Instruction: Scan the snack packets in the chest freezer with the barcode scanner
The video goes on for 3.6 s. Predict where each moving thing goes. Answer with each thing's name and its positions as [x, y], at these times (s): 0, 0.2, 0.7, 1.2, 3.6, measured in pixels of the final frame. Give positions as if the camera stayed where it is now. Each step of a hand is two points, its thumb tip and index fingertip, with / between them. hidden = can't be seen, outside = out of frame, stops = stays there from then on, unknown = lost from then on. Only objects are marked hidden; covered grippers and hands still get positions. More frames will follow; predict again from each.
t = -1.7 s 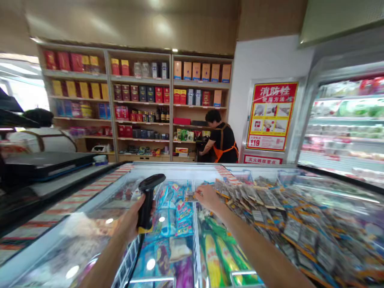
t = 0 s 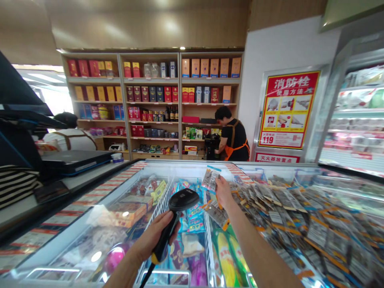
black and yellow barcode scanner: [173, 218] [170, 217] [170, 220] [165, 214] [157, 205]
left hand: [174, 212]/[181, 217] [171, 211]/[180, 216] [168, 213]/[174, 222] [165, 207]/[173, 212] [158, 195]/[162, 203]
right hand: [215, 178]/[211, 174] [216, 178]/[212, 173] [217, 177]/[213, 173] [217, 178]/[213, 174] [183, 182]/[183, 181]

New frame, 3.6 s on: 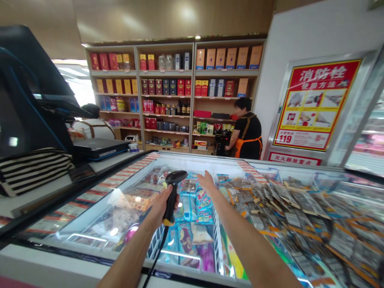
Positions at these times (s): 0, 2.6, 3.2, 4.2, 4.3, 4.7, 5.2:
black and yellow barcode scanner: [172, 194] [247, 203] [268, 198] [240, 219] [245, 215] [277, 214] [273, 216]
orange-edged snack packet: [230, 208] [230, 208] [234, 210] [189, 182] [188, 182] [181, 182] [178, 183]
orange-edged snack packet: hidden hidden hidden hidden hidden [240, 215] [220, 190]
left hand: [174, 185]/[177, 192] [171, 185]/[170, 178] [234, 210]/[217, 192] [186, 186]/[186, 175] unknown
right hand: [196, 175]/[196, 174] [239, 188]/[239, 195] [262, 185]/[259, 190] [232, 203]/[230, 210] [236, 199]/[234, 207] [267, 197]/[265, 203] [265, 200]/[262, 206]

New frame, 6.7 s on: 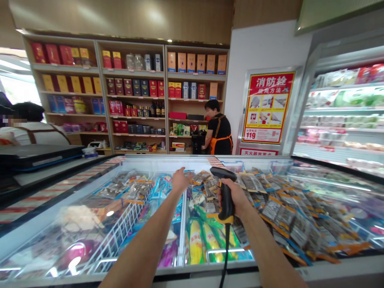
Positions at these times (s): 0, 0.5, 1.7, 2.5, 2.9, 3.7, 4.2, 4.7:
black and yellow barcode scanner: [226, 193] [219, 198] [207, 189] [207, 194] [205, 198] [214, 192] [214, 191] [211, 194]
orange-edged snack packet: [196, 179] hidden [149, 178] [135, 183] [135, 183] hidden hidden hidden
blue-edged snack packet: hidden hidden hidden [175, 176] [173, 176] [155, 180] [144, 182] [144, 182]
right hand: [222, 180]/[219, 185] [213, 184]/[211, 190] [204, 178]/[202, 184] [203, 180]/[201, 187] [200, 183]/[197, 189] [210, 178]/[207, 184] [211, 177]/[208, 184] [206, 180]/[203, 186]

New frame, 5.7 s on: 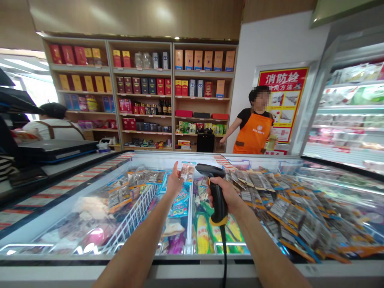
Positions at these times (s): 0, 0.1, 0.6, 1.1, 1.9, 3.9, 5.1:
black and yellow barcode scanner: [217, 193] [217, 193] [215, 193] [218, 193] [225, 192] [224, 191] [220, 192]
blue-edged snack packet: [187, 171] [187, 171] [187, 171] [177, 174] [161, 179] [152, 180] [152, 180]
left hand: [181, 179]/[177, 162] [181, 179]/[177, 162] [181, 179]/[177, 163] [176, 171]/[172, 168] [154, 171]/[151, 170] [186, 182]/[186, 170] [184, 177]/[185, 172]
right hand: [211, 179]/[209, 184] [211, 179]/[209, 184] [210, 180]/[206, 184] [212, 180]/[209, 185] [217, 180]/[216, 187] [219, 177]/[216, 183] [215, 178]/[211, 183]

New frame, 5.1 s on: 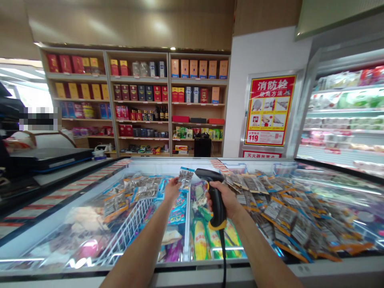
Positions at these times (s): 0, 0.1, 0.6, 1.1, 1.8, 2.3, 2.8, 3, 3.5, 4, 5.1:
black and yellow barcode scanner: [215, 197] [214, 197] [214, 200] [217, 198] [231, 194] [216, 203] [218, 201] [223, 198] [231, 195] [228, 196] [217, 200]
blue-edged snack packet: [185, 178] [185, 178] [173, 179] [165, 186] [154, 195] [154, 195] hidden hidden hidden hidden hidden
orange-edged snack packet: hidden hidden hidden hidden hidden [179, 175] [174, 180] [169, 181] [160, 182] stops
orange-edged snack packet: hidden hidden hidden hidden hidden hidden hidden hidden [214, 204] [208, 199] [187, 181]
left hand: [181, 183]/[182, 178] [180, 183]/[181, 178] [169, 179]/[174, 176] [161, 186]/[166, 182] unknown
right hand: [210, 182]/[206, 188] [210, 183]/[206, 188] [207, 188]/[205, 193] [211, 186]/[210, 193] [225, 182]/[222, 187] [210, 189]/[209, 197] [213, 187]/[210, 194] [218, 184]/[215, 190] [226, 181]/[222, 186] [223, 183]/[221, 190] [213, 186]/[209, 192]

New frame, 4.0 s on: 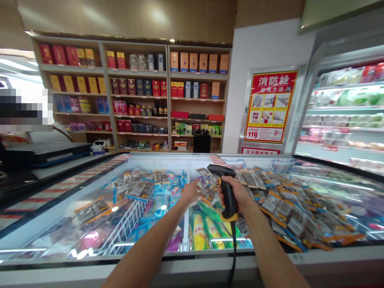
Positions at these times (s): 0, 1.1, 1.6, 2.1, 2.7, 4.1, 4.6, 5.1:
black and yellow barcode scanner: [227, 190] [216, 194] [218, 193] [185, 180] [159, 186] [151, 182] [157, 184] [143, 186]
orange-edged snack packet: [207, 193] [186, 176] [149, 179] [148, 179] hidden hidden hidden hidden
pale-edged snack packet: hidden hidden hidden hidden [220, 178] [192, 172] [192, 171] hidden
left hand: [202, 197]/[201, 181] [185, 183]/[180, 175] [155, 181]/[152, 178] [186, 176]/[193, 180] [161, 177]/[164, 181] [152, 170]/[160, 179] [158, 173]/[165, 181] [147, 174]/[151, 182]
right hand: [222, 177]/[220, 184] [212, 180]/[209, 186] [214, 179]/[212, 185] [179, 169]/[180, 175] [225, 169]/[224, 167] [196, 177]/[199, 176] [197, 177]/[199, 176] unknown

